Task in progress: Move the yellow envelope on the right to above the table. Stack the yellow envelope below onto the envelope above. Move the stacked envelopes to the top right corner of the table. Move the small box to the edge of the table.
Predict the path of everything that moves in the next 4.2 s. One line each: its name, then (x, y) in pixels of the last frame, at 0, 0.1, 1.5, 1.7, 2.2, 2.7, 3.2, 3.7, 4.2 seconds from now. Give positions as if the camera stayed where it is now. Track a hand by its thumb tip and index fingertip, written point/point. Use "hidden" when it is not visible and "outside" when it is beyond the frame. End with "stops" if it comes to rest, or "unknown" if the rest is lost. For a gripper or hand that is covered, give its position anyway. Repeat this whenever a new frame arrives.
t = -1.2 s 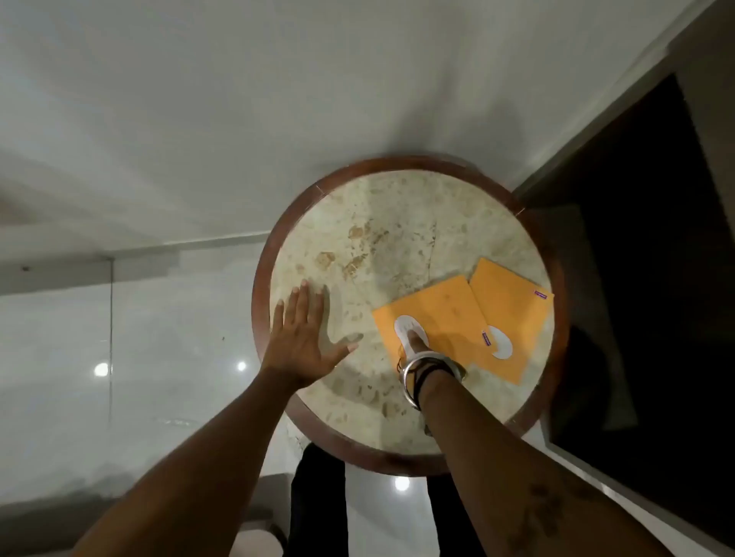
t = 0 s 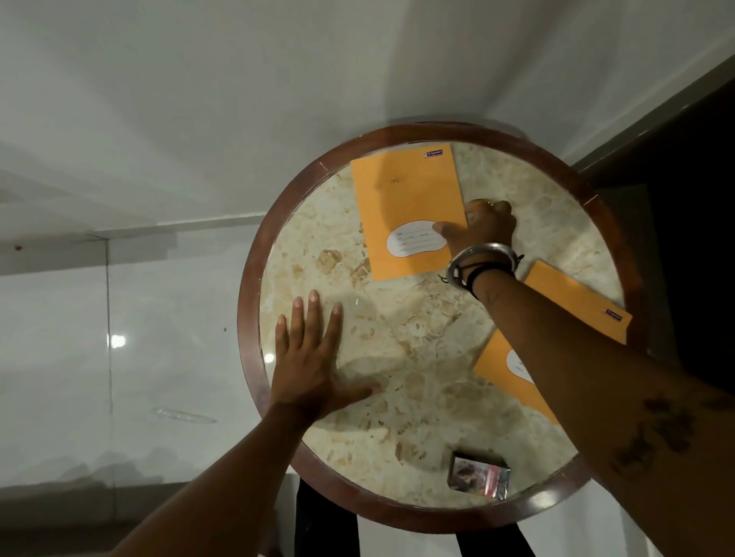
yellow envelope with white label: (409, 211) (410, 212) (416, 216) (426, 213) (455, 207) (484, 200) hidden hidden hidden
yellow envelope with white label: (554, 339) (554, 339) (418, 198) (412, 204) (412, 207) (477, 218) (529, 212) stops
small black and red box: (479, 475) (479, 475) (479, 475) (479, 475) (479, 475) (479, 475) (479, 475) (479, 475) (452, 354)
left hand: (380, 382)/(332, 301) (380, 381)/(332, 301) (406, 201)/(377, 230) (398, 208)/(369, 230) (384, 190)/(370, 219) (449, 229)/(429, 211) (511, 205)/(495, 226) (431, 312)/(378, 262) (382, 356)/(332, 300)
right hand: (436, 224)/(462, 215) (439, 228)/(466, 216) (436, 202)/(468, 198) (428, 210)/(463, 203) (431, 211)/(451, 211) (487, 229)/(506, 213) (545, 216)/(559, 208) (495, 403)/(510, 358) (430, 367)/(458, 364)

